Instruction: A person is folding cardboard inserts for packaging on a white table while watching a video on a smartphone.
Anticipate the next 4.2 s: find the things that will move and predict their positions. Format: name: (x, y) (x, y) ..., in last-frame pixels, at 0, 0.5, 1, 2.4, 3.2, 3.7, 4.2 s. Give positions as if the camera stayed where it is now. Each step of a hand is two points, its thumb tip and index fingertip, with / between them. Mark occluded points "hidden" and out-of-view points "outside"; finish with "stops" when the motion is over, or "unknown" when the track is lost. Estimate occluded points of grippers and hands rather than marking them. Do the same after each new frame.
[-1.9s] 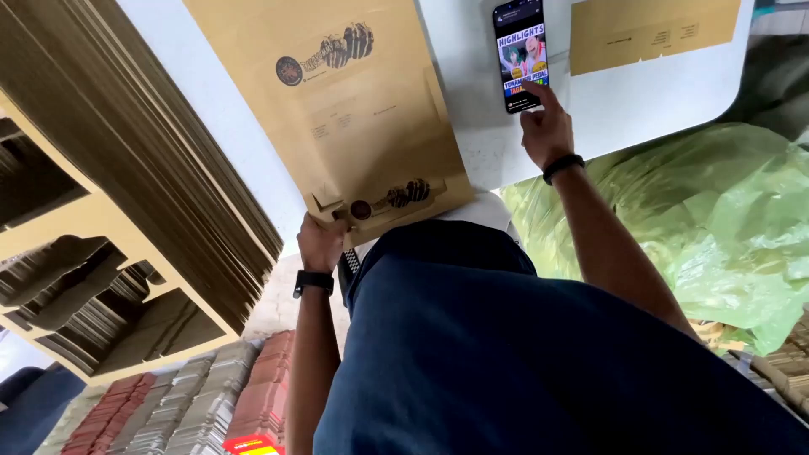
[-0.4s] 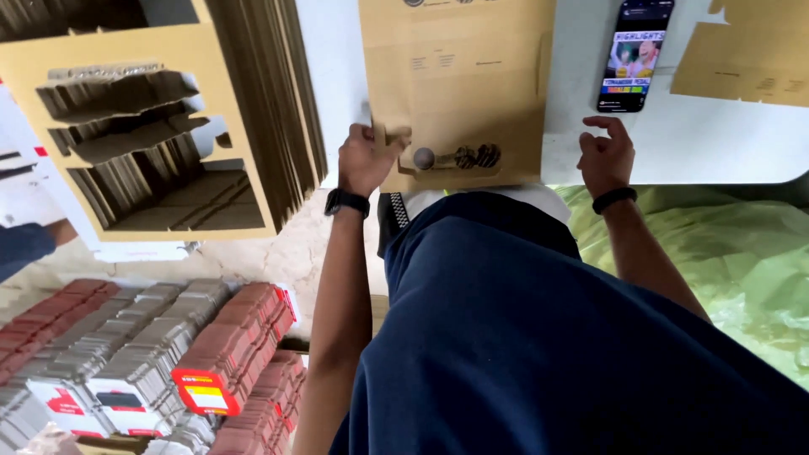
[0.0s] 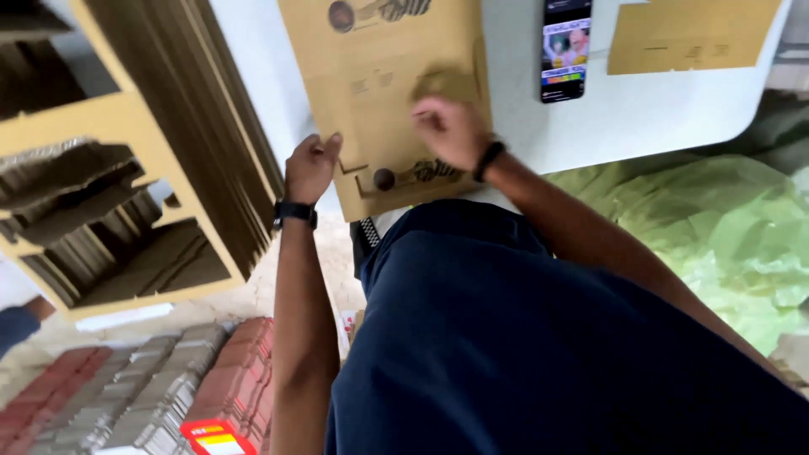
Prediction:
left hand: (342, 135)/(327, 144) (326, 118)/(316, 129) (333, 130)/(315, 135) (328, 132)/(319, 138) (335, 135)/(323, 137) (349, 151)/(332, 155) (346, 156)/(339, 164)
right hand: (418, 121)/(412, 113) (343, 132)/(361, 155) (345, 129)/(362, 143) (340, 130)/(347, 144) (319, 103)/(342, 131) (344, 167)/(373, 180) (344, 161)/(376, 173)

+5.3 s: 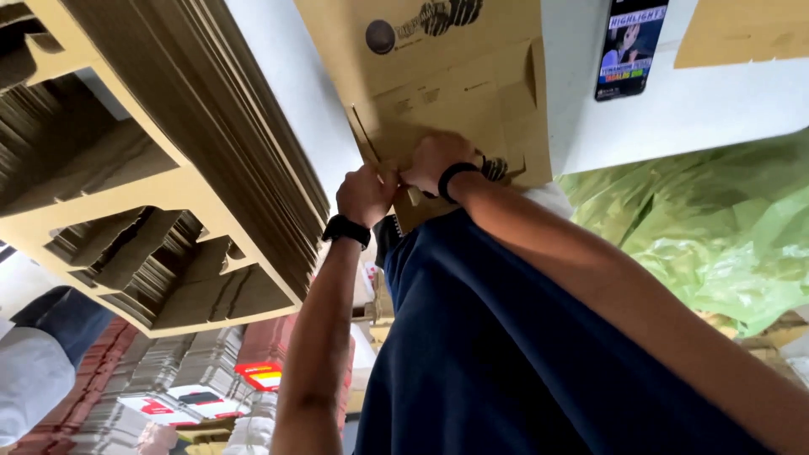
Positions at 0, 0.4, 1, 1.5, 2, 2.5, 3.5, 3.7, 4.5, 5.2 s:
stack of printed brown die-cut cardboard sheets: (430, 35) (432, 36) (429, 37) (428, 33) (423, 35) (420, 34) (427, 26) (427, 35) (429, 56) (433, 57)
left hand: (389, 172)/(379, 185) (401, 169)/(395, 176) (391, 176)/(368, 167) (388, 157)/(374, 158) (383, 151)/(381, 162) (394, 155)/(385, 165) (414, 189)/(377, 180) (420, 203)/(388, 192) (520, 122)/(439, 67) (530, 156)/(483, 84)
right hand: (411, 167)/(419, 180) (416, 164)/(418, 177) (386, 153)/(415, 184) (409, 177)/(418, 178) (415, 174)/(419, 187) (416, 155)/(423, 166) (475, 141)/(485, 162) (537, 137)/(558, 145) (510, 156)/(519, 146) (527, 164)/(536, 158)

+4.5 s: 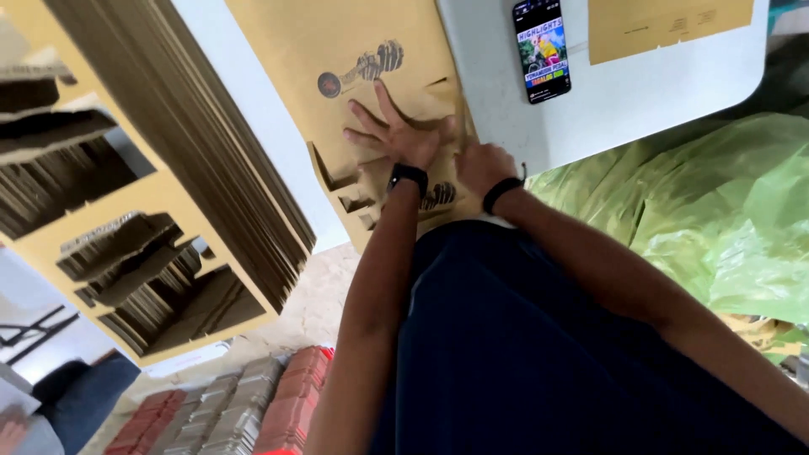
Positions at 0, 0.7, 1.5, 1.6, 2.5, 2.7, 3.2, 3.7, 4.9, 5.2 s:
left hand: (454, 121)/(373, 84) (472, 151)/(413, 92) (452, 182)/(427, 102) (452, 181)/(426, 99) (455, 179)/(427, 98) (468, 161)/(406, 93) (453, 143)/(405, 93) (449, 148)/(405, 93) (455, 156)/(405, 96) (459, 158)/(403, 99)
right hand: (456, 155)/(468, 149) (469, 156)/(480, 154) (454, 159)/(460, 169) (455, 163)/(459, 174) (467, 145)/(488, 144) (459, 136)/(485, 149) (446, 142)/(467, 159) (447, 139)/(473, 156) (466, 112)/(465, 139) (473, 101)/(481, 129)

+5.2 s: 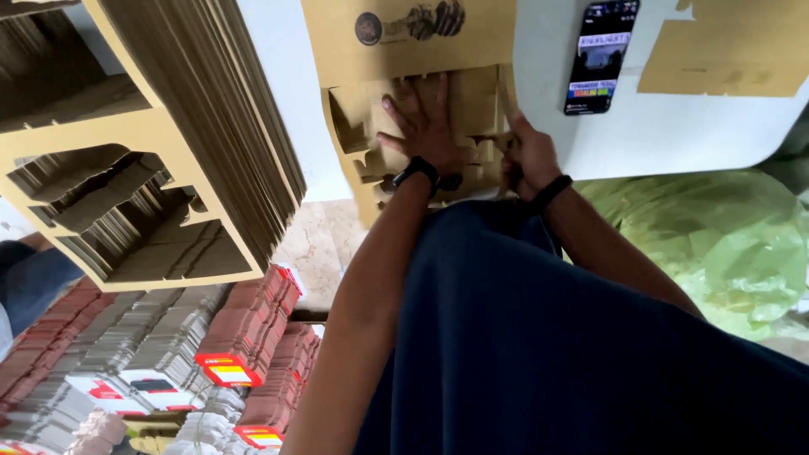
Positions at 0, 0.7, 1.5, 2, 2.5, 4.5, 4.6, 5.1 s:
stack of printed brown die-cut cardboard sheets: (412, 38) (412, 36) (418, 61) (423, 82) (437, 95) (447, 73) (465, 78) (492, 203)
bunch of brown cardboard box blanks: hidden (419, 134) (453, 180) (450, 172) (470, 166) outside outside hidden
left hand: (479, 157)/(440, 78) (452, 151)/(437, 91) (439, 205)/(436, 191) (439, 185)/(429, 171) (442, 145)/(430, 130) (479, 230)/(476, 233) (486, 221)/(478, 214) (656, 396)/(647, 380)
right hand: (515, 110)/(513, 142) (501, 123)/(492, 127) (451, 196)/(452, 195) (451, 188)/(458, 177) (503, 209)/(508, 198) outside (746, 43)/(768, 24) (503, 208)/(519, 183)

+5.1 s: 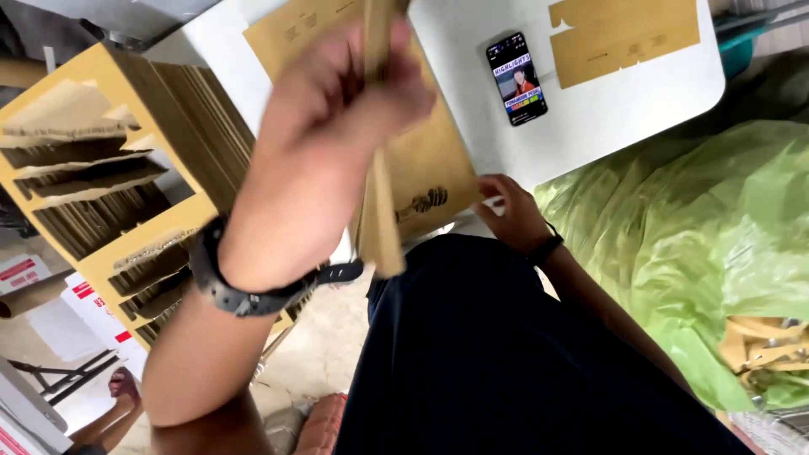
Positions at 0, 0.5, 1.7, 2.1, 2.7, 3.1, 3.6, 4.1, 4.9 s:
stack of printed brown die-cut cardboard sheets: (411, 158) (313, 122) (397, 179) (372, 137) (374, 140) (373, 138) (373, 138) (377, 137) (376, 131)
left hand: (420, 100)/(420, 101) (400, 203)/(421, 193) outside/(50, 311) (248, 28)/(252, 53) (326, 211)/(315, 201) (353, 231)/(340, 218) (352, 234)/(333, 220) (374, 265)/(346, 238) (363, 226)/(352, 226)
right hand: (473, 206)/(477, 181) (474, 187)/(480, 180) (454, 166)/(464, 132) (430, 163)/(429, 148) (423, 163)/(438, 145) (411, 160)/(444, 141) (468, 171)/(476, 153) (461, 240)/(455, 193) (406, 234)/(417, 228)

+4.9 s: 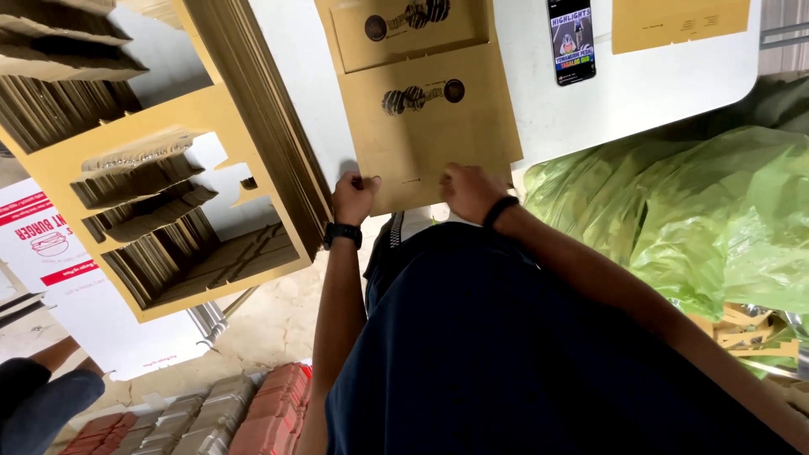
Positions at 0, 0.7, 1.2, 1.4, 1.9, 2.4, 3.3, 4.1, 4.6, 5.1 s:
stack of printed brown die-cut cardboard sheets: (418, 71) (412, 76) (411, 78) (412, 80) (410, 77) (412, 78) (409, 86) (410, 92) stops
left hand: (381, 179)/(366, 178) (376, 184)/(364, 187) (374, 185)/(356, 194) (379, 182)/(358, 193) (374, 188)/(357, 192) (380, 181)/(370, 185) (373, 208)/(385, 198) (383, 208)/(399, 206) (461, 190)/(446, 194) (448, 195)/(444, 195)
right hand: (439, 189)/(448, 185) (379, 185)/(392, 182) (379, 185)/(388, 189) (380, 181)/(388, 188) (383, 179)/(386, 184) (380, 182)/(397, 188) (382, 187)/(389, 193) (417, 191)/(441, 193) (421, 187)/(447, 192) (420, 191)/(449, 192)

